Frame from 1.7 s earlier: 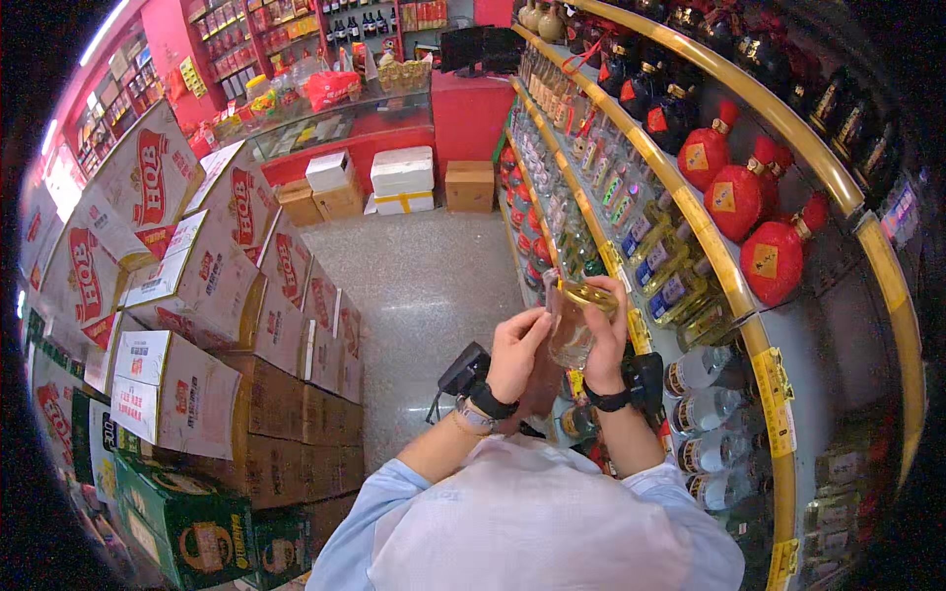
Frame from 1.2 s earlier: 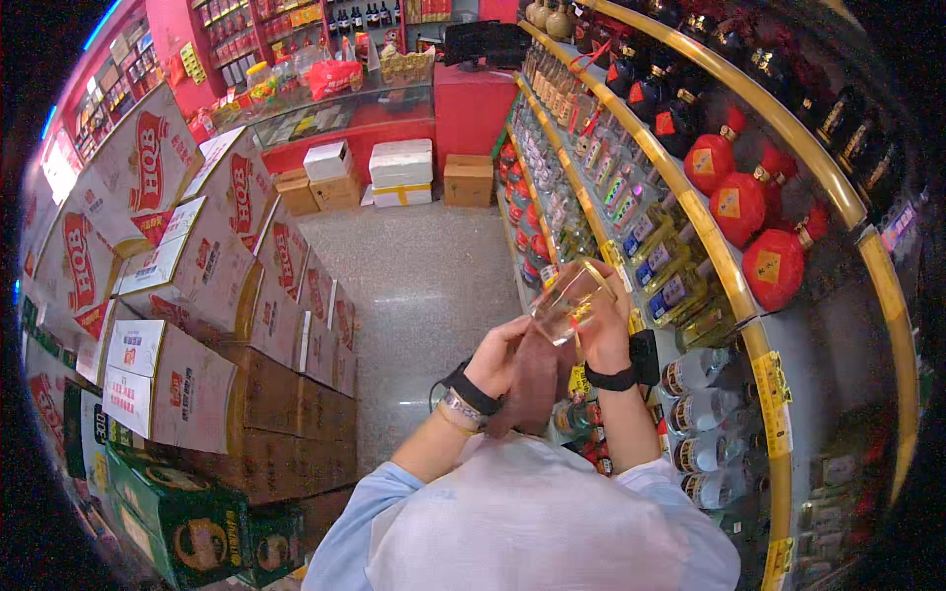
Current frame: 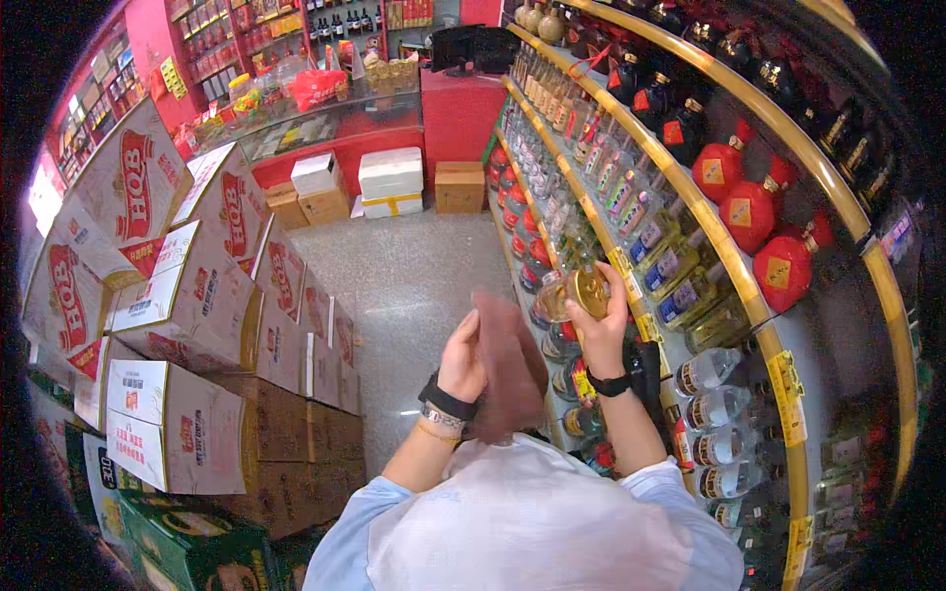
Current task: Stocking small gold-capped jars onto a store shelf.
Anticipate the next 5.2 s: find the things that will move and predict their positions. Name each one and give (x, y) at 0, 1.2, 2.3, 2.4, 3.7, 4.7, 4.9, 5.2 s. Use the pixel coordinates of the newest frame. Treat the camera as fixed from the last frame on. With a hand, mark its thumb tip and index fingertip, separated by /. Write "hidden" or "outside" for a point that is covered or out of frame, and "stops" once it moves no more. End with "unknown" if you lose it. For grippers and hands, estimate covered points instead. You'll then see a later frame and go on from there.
small glass jar with gold lid: (573, 294) (526, 216) (435, 99) (431, 99) (385, 58) (382, 71) (383, 76) (386, 80)
brownish wiping cloth: (507, 369) (491, 258) (448, 148) (446, 151) (364, 98) (329, 116) stops
left hand: (478, 314)/(498, 307) (482, 229)/(490, 228) (431, 112)/(444, 106) (431, 116)/(444, 111) (350, 84)/(358, 79) (314, 101)/(321, 103) stops
right hand: (562, 306)/(596, 265) (511, 231)/(531, 199) (434, 103)/(445, 89) (430, 103)/(441, 90) (383, 63)/(388, 55) (379, 74)/(386, 68) (381, 79)/(387, 73) (384, 84)/(391, 77)

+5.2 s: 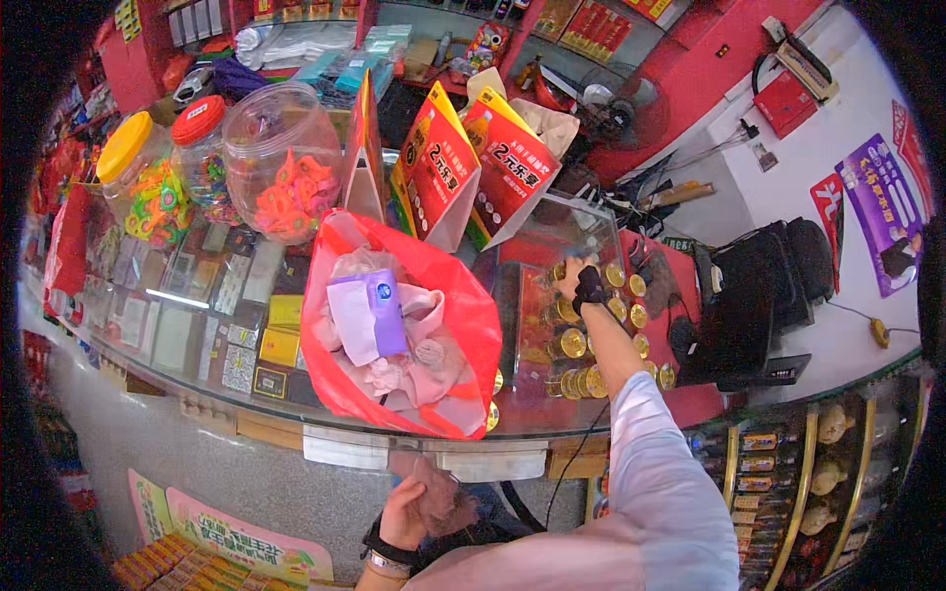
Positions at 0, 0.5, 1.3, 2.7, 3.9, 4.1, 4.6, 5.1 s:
small glass jar with gold lid: (560, 273) (564, 273) (570, 279) (570, 279) (574, 277) (553, 271) (525, 264) (533, 272)
brownish wiping cloth: (435, 493) (451, 488) (491, 310) (524, 345) stops
left hand: (420, 487)/(434, 472) (449, 485)/(461, 471) (499, 284)/(505, 282) (521, 405)/(530, 394) (617, 287)/(608, 263) (583, 289)/(573, 265) (548, 279)/(534, 248) (553, 277)/(538, 261)
right hand: (552, 285)/(570, 264) (557, 278)/(571, 255) (681, 392)/(692, 376) (644, 443)/(645, 422) (675, 312)/(675, 300) (651, 312)/(652, 301) (581, 294)/(584, 279) (557, 287)/(558, 259)

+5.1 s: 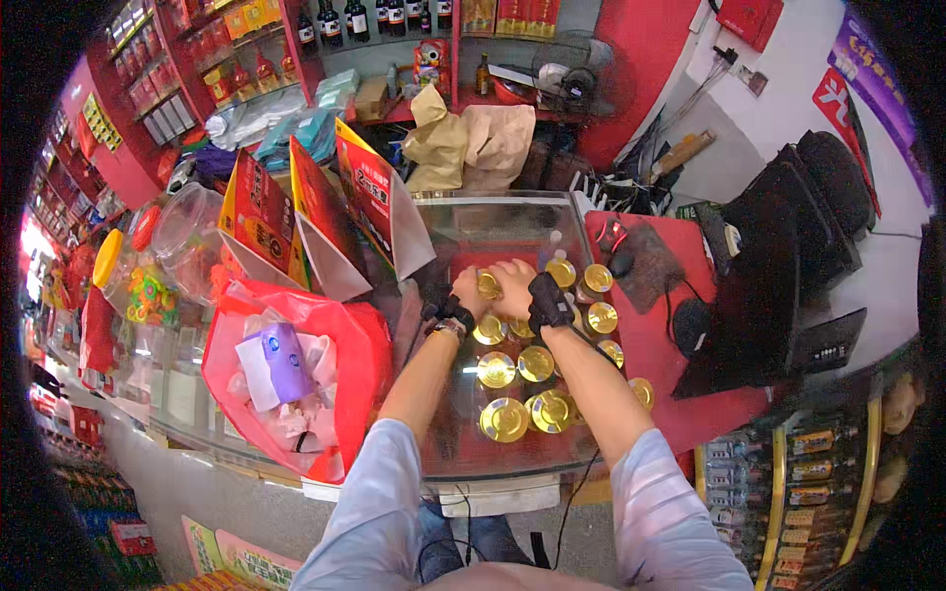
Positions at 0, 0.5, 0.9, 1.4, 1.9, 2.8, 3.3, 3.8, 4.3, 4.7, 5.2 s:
small glass jar with gold lid: (488, 287) (491, 266) (526, 393) outside outside hidden hidden hidden hidden hidden hidden
left hand: (497, 290)/(478, 275) (514, 271)/(494, 243) (564, 448)/(533, 386) outside outside unknown
right hand: (498, 300)/(492, 269) (488, 308)/(508, 232) (527, 460)/(573, 369) outside unknown

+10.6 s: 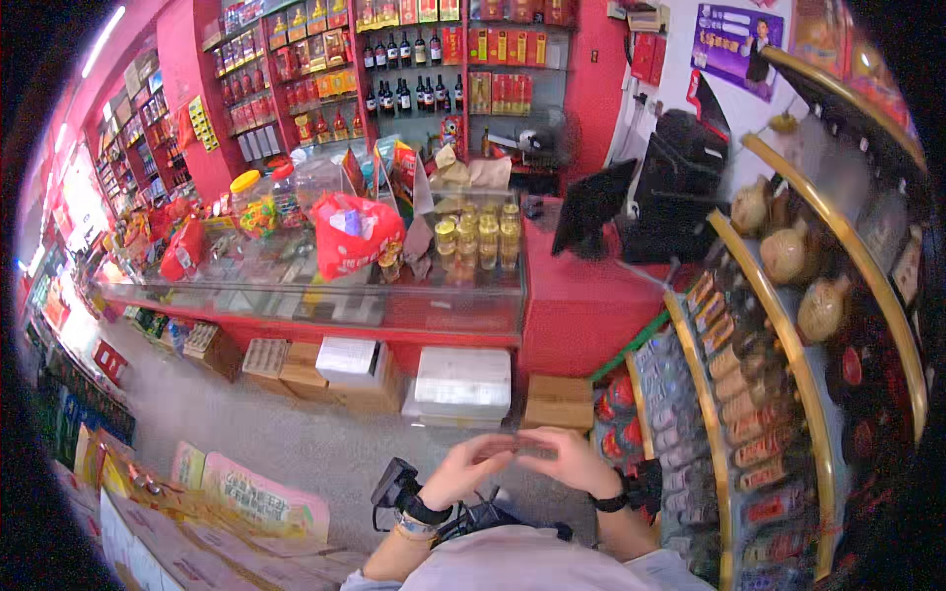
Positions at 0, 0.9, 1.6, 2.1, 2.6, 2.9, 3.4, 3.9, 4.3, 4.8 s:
small glass jar with gold lid: hidden (445, 162) (480, 220) (481, 222) (457, 176) (466, 171) (505, 208) (602, 345) (588, 527) outside
left hand: (510, 454)/(516, 438) (447, 223)/(452, 228) (471, 209)/(464, 207) (467, 211)/(462, 210) (467, 195)/(459, 180) (475, 199)/(474, 186) (505, 230)/(511, 215) (581, 356)/(609, 333) (597, 534)/(597, 473) outside
right hand: (524, 457)/(525, 428) (446, 231)/(449, 217) (478, 228)/(482, 220) (477, 228)/(484, 218) (455, 186)/(464, 176) (465, 184)/(474, 163) (507, 225)/(516, 194) (611, 346)/(600, 290) (583, 518)/(612, 464) outside

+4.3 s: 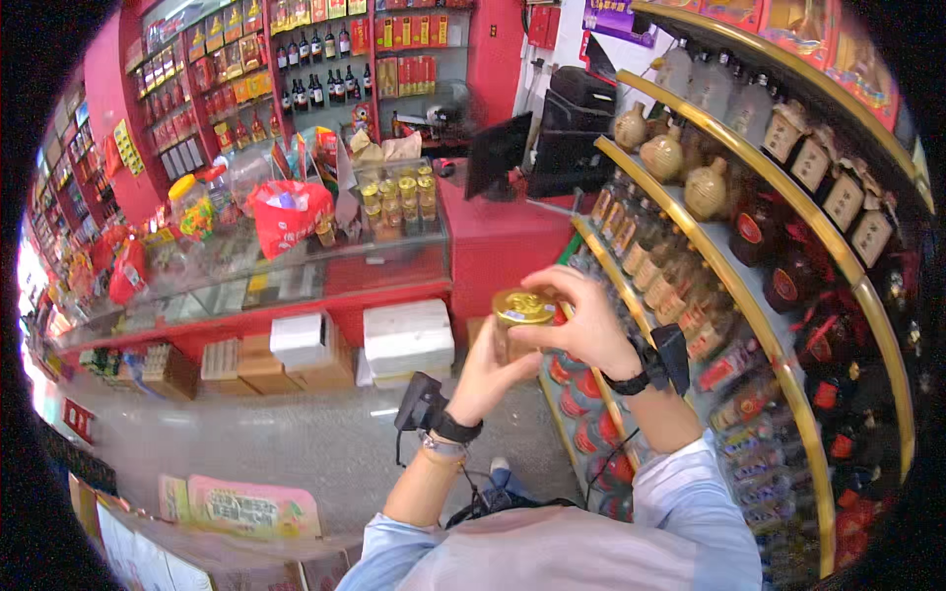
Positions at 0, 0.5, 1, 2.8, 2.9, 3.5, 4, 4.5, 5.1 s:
small glass jar with gold lid: (522, 324) (680, 510) outside hidden hidden hidden hidden hidden hidden
left hand: (541, 356)/(523, 305) (657, 509)/(641, 457) outside/(720, 570) unknown
right hand: (520, 333)/(528, 283) (660, 518)/(675, 463) outside/(758, 574) unknown

